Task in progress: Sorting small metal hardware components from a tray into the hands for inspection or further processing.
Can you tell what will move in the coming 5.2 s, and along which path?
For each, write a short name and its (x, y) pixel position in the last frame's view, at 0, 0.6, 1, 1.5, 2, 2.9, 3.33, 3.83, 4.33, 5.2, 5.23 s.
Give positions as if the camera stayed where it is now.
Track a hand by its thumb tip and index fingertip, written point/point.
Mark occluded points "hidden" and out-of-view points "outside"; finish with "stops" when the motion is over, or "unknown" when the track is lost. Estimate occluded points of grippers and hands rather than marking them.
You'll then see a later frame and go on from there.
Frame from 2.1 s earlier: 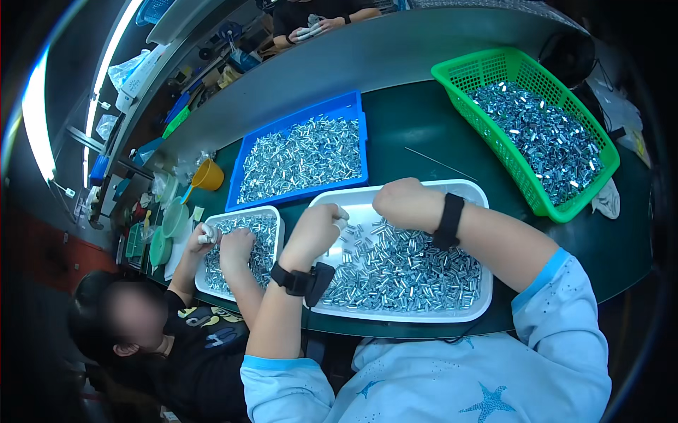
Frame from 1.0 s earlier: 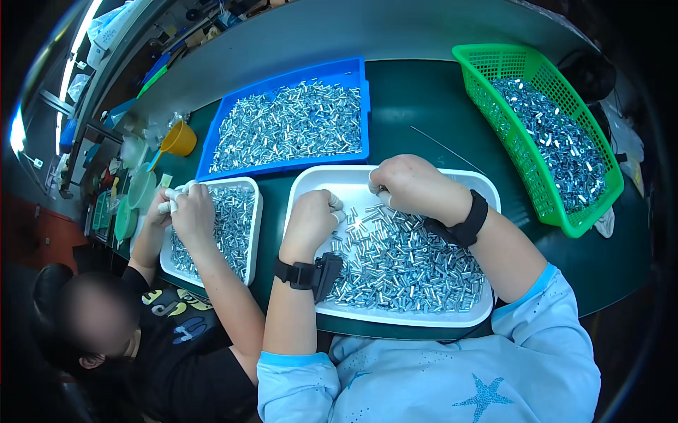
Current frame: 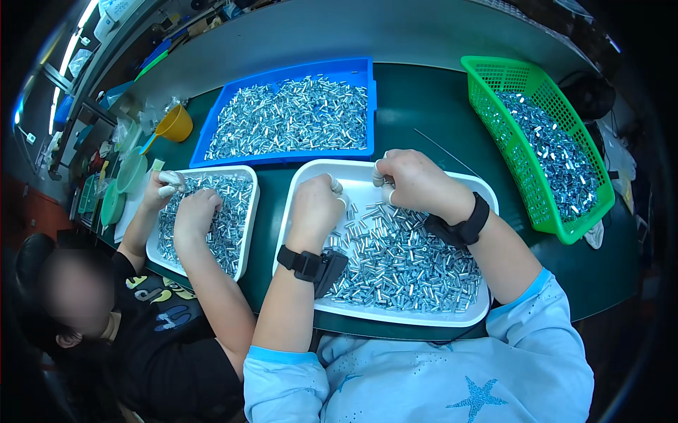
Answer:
left hand: (339, 200)/(334, 192) (343, 203)/(351, 191) (341, 198)/(344, 189) (333, 200)/(336, 187) (335, 203)/(335, 191) (348, 177)/(337, 160) (347, 179)/(327, 160) (345, 183)/(322, 166) (345, 182)/(324, 164) (348, 180)/(329, 161) (348, 179)/(329, 160)
right hand: (393, 187)/(384, 181) (387, 196)/(381, 194) (385, 193)/(381, 191) (382, 199)/(381, 201) (381, 198)/(382, 199) (357, 176)/(350, 171) (356, 177)/(349, 171) (358, 182)/(353, 171) (357, 181)/(352, 171) (354, 175)/(350, 170) (355, 175)/(350, 170)

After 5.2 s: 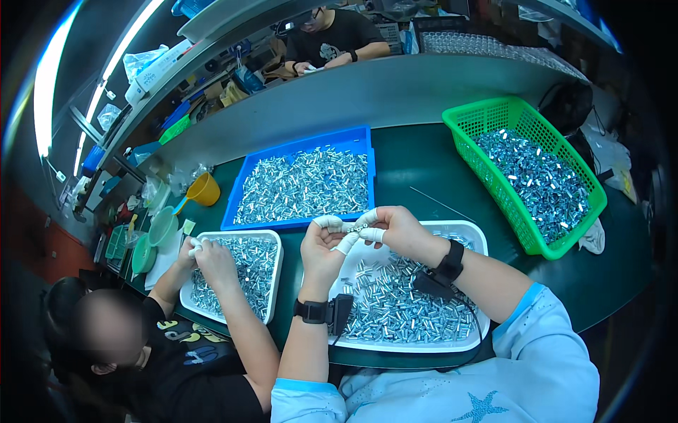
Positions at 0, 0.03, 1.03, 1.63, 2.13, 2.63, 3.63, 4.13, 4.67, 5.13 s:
left hand: (355, 237)/(339, 222) (355, 236)/(339, 222) (342, 235)/(340, 228) (347, 264)/(345, 261) (347, 267)/(346, 263) (355, 261)/(351, 258) (346, 255)/(349, 247) stops
right hand: (360, 233)/(356, 229) (360, 233)/(357, 229) (374, 223)/(372, 216) (380, 251)/(376, 250) (383, 244)/(378, 242) (383, 259)/(380, 256) (378, 259)/(379, 252) (384, 242)/(380, 241) (384, 246)/(382, 247) (376, 253)/(379, 254)

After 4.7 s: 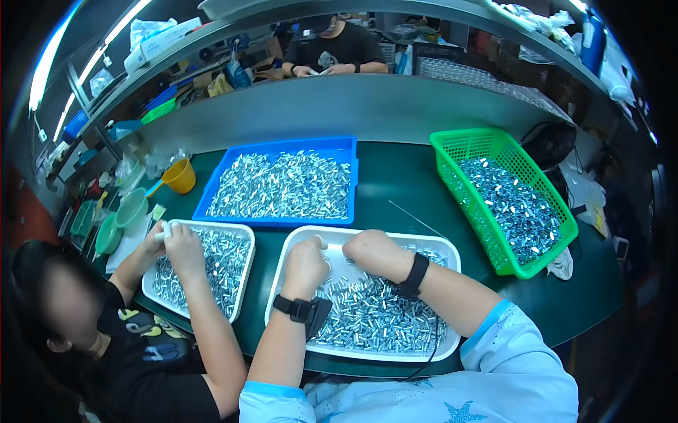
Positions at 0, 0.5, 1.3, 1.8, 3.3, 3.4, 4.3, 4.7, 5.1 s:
left hand: (320, 262)/(323, 248) (318, 261)/(324, 248) (318, 260)/(323, 248) (332, 247)/(332, 236) (329, 230)/(323, 221) (330, 229)/(324, 220) (326, 234)/(320, 214) (328, 235)/(320, 213) (331, 239)/(324, 217)
right hand: (356, 256)/(355, 256) (349, 262)/(352, 262) (347, 265)/(349, 264) (346, 240)/(344, 238) (338, 230)/(337, 222) (340, 225)/(338, 221) (339, 236)/(337, 227) stops

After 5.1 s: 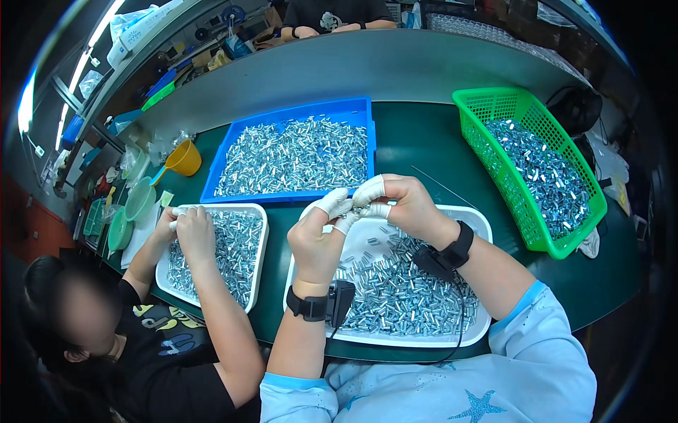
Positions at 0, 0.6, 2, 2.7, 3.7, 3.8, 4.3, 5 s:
left hand: (351, 214)/(341, 190) (350, 216)/(337, 191) (345, 226)/(334, 203) (351, 225)/(339, 203) (349, 212)/(336, 187) (349, 208)/(337, 185) (336, 262)/(321, 233) (320, 410)/(335, 410)
right hand: (362, 213)/(358, 203) (362, 215)/(357, 203) (358, 223)/(351, 210) (355, 222)/(349, 210) (354, 207)/(349, 201) (353, 203)/(349, 199) (350, 205)/(344, 177) (366, 248)/(352, 228)

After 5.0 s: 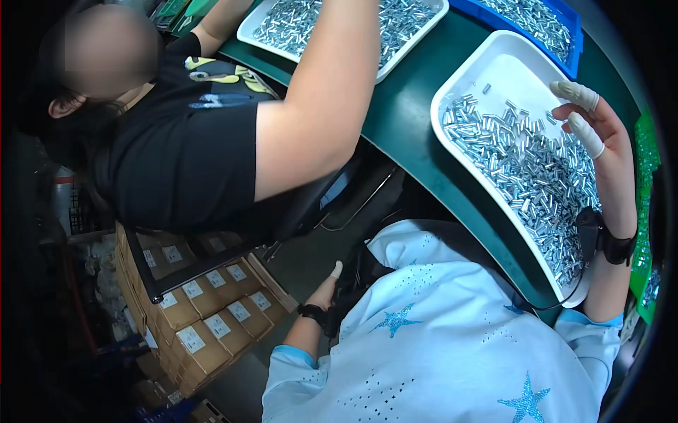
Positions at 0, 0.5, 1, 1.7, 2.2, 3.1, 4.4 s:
left hand: (339, 262)/(351, 270) (335, 264)/(356, 271) (335, 274)/(356, 273) (344, 271)/(363, 271) (336, 278)/(361, 275) (336, 280)/(361, 287) (338, 287)/(354, 284)
right hand: (573, 118)/(562, 88) (562, 134)/(550, 104) (465, 269)/(454, 240) (472, 284)/(456, 264) (441, 291)/(421, 281) (384, 263)/(382, 255) (382, 262)/(382, 260)

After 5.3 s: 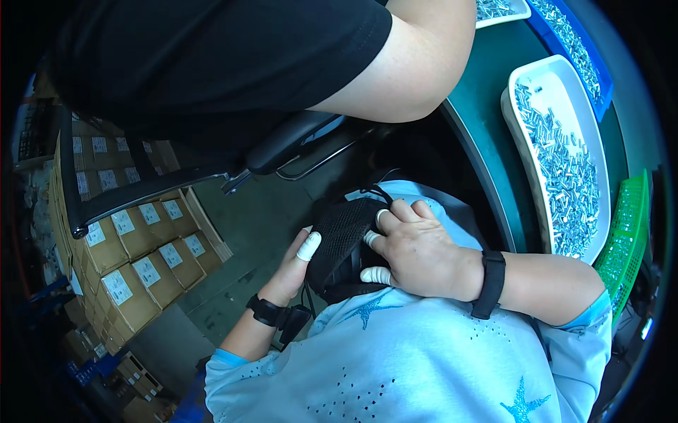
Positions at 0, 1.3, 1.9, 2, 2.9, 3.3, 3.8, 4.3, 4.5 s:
left hand: (318, 230)/(331, 225) (352, 221)/(354, 214) (347, 208)/(353, 206) (345, 208)/(348, 209) (333, 206)/(337, 206) stops
right hand: (376, 267)/(377, 243) (387, 284)/(393, 265) (381, 276)/(389, 255) (380, 274)/(388, 253) (383, 274)/(393, 255) (390, 274)/(392, 257) (394, 272)/(395, 257) (457, 277)/(449, 248) (485, 273)/(482, 237)

